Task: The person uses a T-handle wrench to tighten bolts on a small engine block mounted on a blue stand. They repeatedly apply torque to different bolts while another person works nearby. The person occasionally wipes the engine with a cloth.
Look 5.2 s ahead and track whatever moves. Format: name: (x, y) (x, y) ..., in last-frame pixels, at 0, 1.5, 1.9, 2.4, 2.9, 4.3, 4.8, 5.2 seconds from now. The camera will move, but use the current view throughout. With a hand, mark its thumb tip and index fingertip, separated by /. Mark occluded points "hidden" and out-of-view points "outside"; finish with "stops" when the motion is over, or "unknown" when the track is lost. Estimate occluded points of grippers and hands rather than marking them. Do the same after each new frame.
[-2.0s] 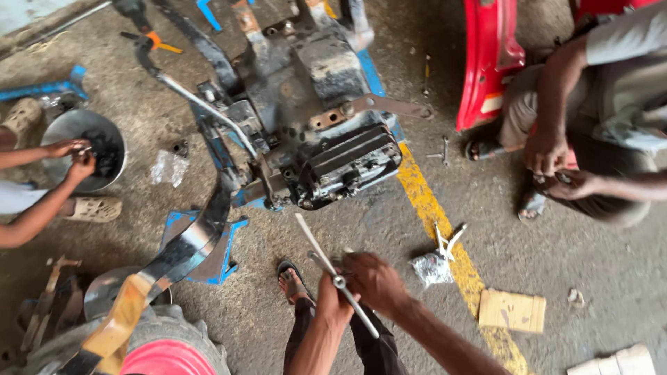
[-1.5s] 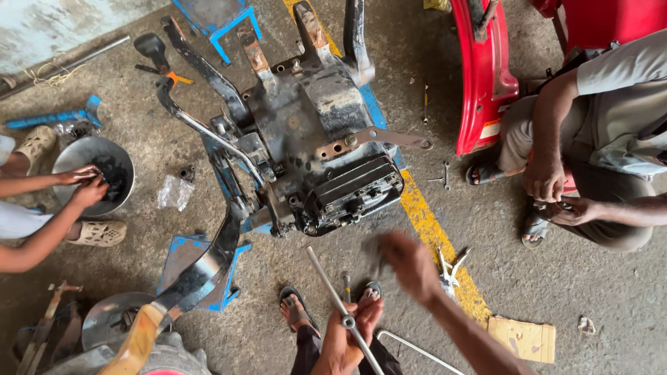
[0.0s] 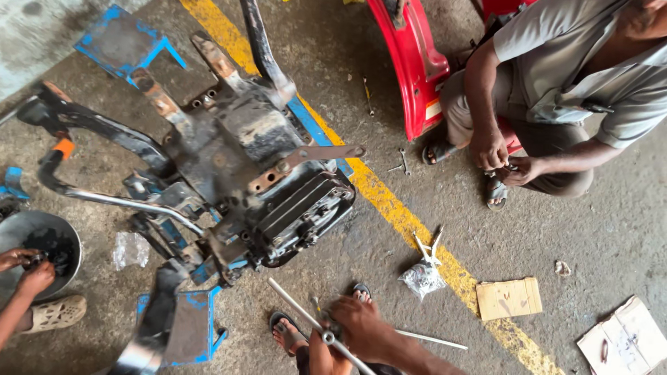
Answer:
T-handle socket wrench: (327, 335) (360, 283) (356, 283) (353, 307) (341, 328) (322, 323) (316, 320) (327, 320)
grey cloth rag: hidden (365, 264) (362, 262) (358, 288) (346, 308) (328, 303) (325, 301) (330, 296)
left hand: (323, 319)/(333, 308) (350, 272)/(359, 266) (347, 272)/(356, 265) (340, 296)/(352, 293) (325, 318)/(337, 312) (308, 312)/(326, 304) (306, 308)/(317, 301) (313, 304)/(323, 307)
right hand: (337, 321)/(328, 319) (358, 192)/(340, 179) (337, 192)/(327, 187) (333, 225)/(304, 197) (314, 239)/(277, 240) (313, 205)/(291, 217) (319, 200)/(294, 211) (379, 184)/(364, 176)

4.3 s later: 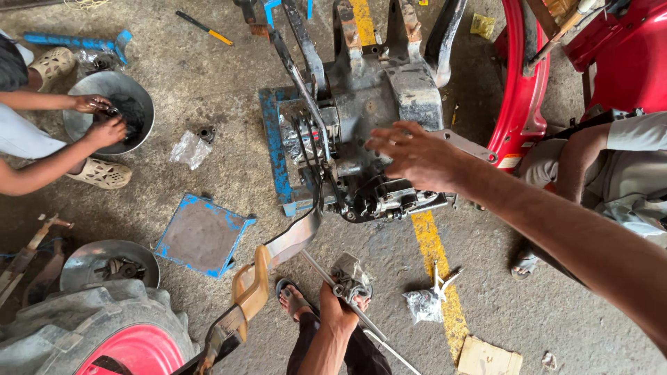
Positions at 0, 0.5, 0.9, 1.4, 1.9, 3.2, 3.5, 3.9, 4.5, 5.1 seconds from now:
T-handle socket wrench: (339, 291) (333, 286) (348, 290) (391, 265) (375, 69) (371, 69) (372, 70) (378, 70) (380, 70) (369, 73)
grey cloth rag: (352, 276) (349, 273) (359, 270) (444, 299) (392, 120) (396, 117) (397, 118) (400, 117) (403, 118) (395, 124)
left hand: (330, 276)/(350, 276) (328, 271)/(342, 270) (340, 270)/(350, 277) (419, 280)/(410, 275) (390, 94)/(377, 88) (387, 103)/(380, 99) (387, 105)/(381, 99) (391, 103)/(384, 98) (395, 103)/(387, 98) (387, 103)/(374, 99)
right hand: (409, 180)/(383, 180) (417, 178)/(390, 176) (468, 193)/(456, 179) (441, 198)/(432, 186) (416, 194)/(412, 172) (437, 202)/(429, 175) (441, 199)/(433, 176) (438, 201)/(431, 187) (423, 187)/(413, 181) (440, 183)/(429, 170)

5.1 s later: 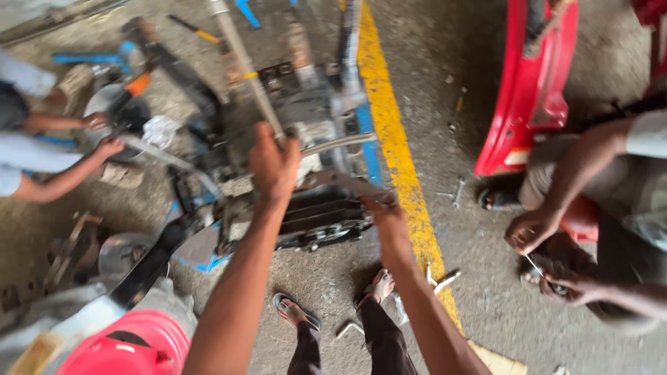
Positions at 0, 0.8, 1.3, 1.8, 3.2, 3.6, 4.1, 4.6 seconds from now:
T-handle socket wrench: (265, 106) (227, 326) (239, 333) (207, 361) (195, 337) (166, 347) (170, 341) (178, 333)
grey cloth rag: (305, 156) (233, 361) (228, 369) (217, 358) (200, 366) (173, 368) (178, 361) (182, 361)
left hand: (291, 135)/(277, 132) (223, 357)/(235, 336) outside/(223, 354) (206, 368)/(219, 343) (188, 369)/(193, 357) (161, 371)/(167, 357) (166, 364)/(170, 352) (167, 364)/(173, 353)
right hand: (376, 211)/(369, 194) (308, 246)/(280, 228) (287, 256)/(276, 238) (291, 244)/(298, 228) (254, 234)/(274, 209) (258, 214)/(291, 195) (265, 200)/(261, 201) (246, 204)/(240, 208)

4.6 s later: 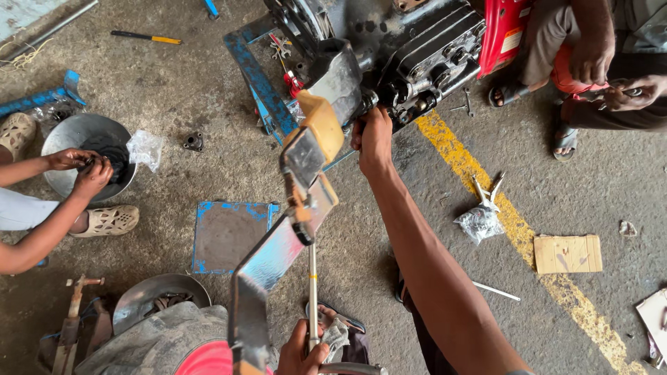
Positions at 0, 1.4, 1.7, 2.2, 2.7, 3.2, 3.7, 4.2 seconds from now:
T-handle socket wrench: (313, 312) (315, 309) (315, 307) (345, 292) outside hidden (574, 188) (511, 148)
grey cloth rag: (335, 337) (332, 343) (333, 335) (354, 304) (485, 325) (580, 192) (422, 99) (397, 145)
left hand: (321, 348)/(317, 338) (322, 348)/(316, 339) (320, 343)/(320, 330) (342, 287)/(338, 290) (487, 301)/(476, 291) (526, 280)/(518, 276) (423, 249)/(419, 247) (404, 221)/(405, 222)
right hand: (371, 107)/(365, 115) (368, 118)/(369, 91) (378, 212)/(369, 203) (361, 323)/(365, 294) (494, 313)/(476, 285) (589, 190)/(571, 182) (425, 106)/(433, 96) (413, 133)/(413, 127)

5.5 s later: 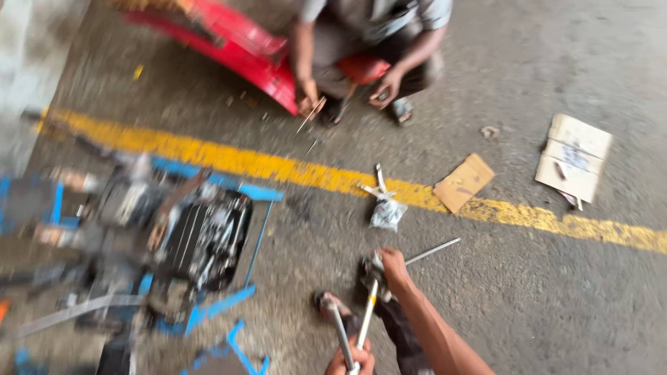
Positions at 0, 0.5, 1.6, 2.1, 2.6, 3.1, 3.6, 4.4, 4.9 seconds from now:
T-handle socket wrench: (361, 333) (431, 370) (336, 266) (337, 296) stops
grey cloth rag: (374, 271) (529, 287) (374, 334) (360, 302) (343, 304) (345, 317) (342, 342) outside outside
L-shaped steel wrench: (429, 251) (429, 251) (429, 251) (429, 251) (429, 251) (390, 267) (384, 295) outside outside
left hand: (363, 348)/(368, 343) outside (345, 267)/(334, 263) (357, 280)/(362, 282) (342, 287)/(341, 287) (346, 294)/(343, 289) (343, 312)/(342, 313) outside outside
right hand: (377, 248)/(373, 249) (525, 253)/(518, 254) (378, 320)/(374, 316) (361, 297)/(363, 292) (361, 286)/(360, 288) (385, 275)/(383, 278) (407, 298)/(405, 308) outside outside

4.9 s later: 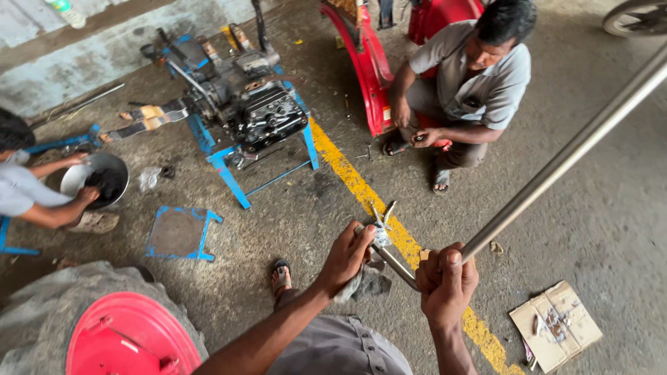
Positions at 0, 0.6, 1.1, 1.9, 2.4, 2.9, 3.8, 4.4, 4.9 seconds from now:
grey cloth rag: (365, 281) (320, 251) (281, 189) (315, 166) (302, 152) (301, 154) (303, 160) stops
L-shaped steel wrench: (526, 198) (408, 122) (365, 69) (352, 88) (310, 111) (354, 98) (334, 105) (342, 110) (349, 114)
left hand: (371, 230)/(368, 244) (327, 205)/(325, 219) (289, 151)/(291, 161) (295, 148)/(298, 151) (287, 143)/(289, 142) (284, 140)/(289, 142) (285, 148)/(291, 149) stops
right hand: (454, 254)/(444, 268) (363, 208)/(359, 221) (329, 129)/(326, 148) (335, 106)/(332, 114) (290, 133)/(287, 136) (330, 127)/(326, 130) (323, 112)/(321, 115) (332, 182)/(331, 182) (336, 122)/(335, 125)

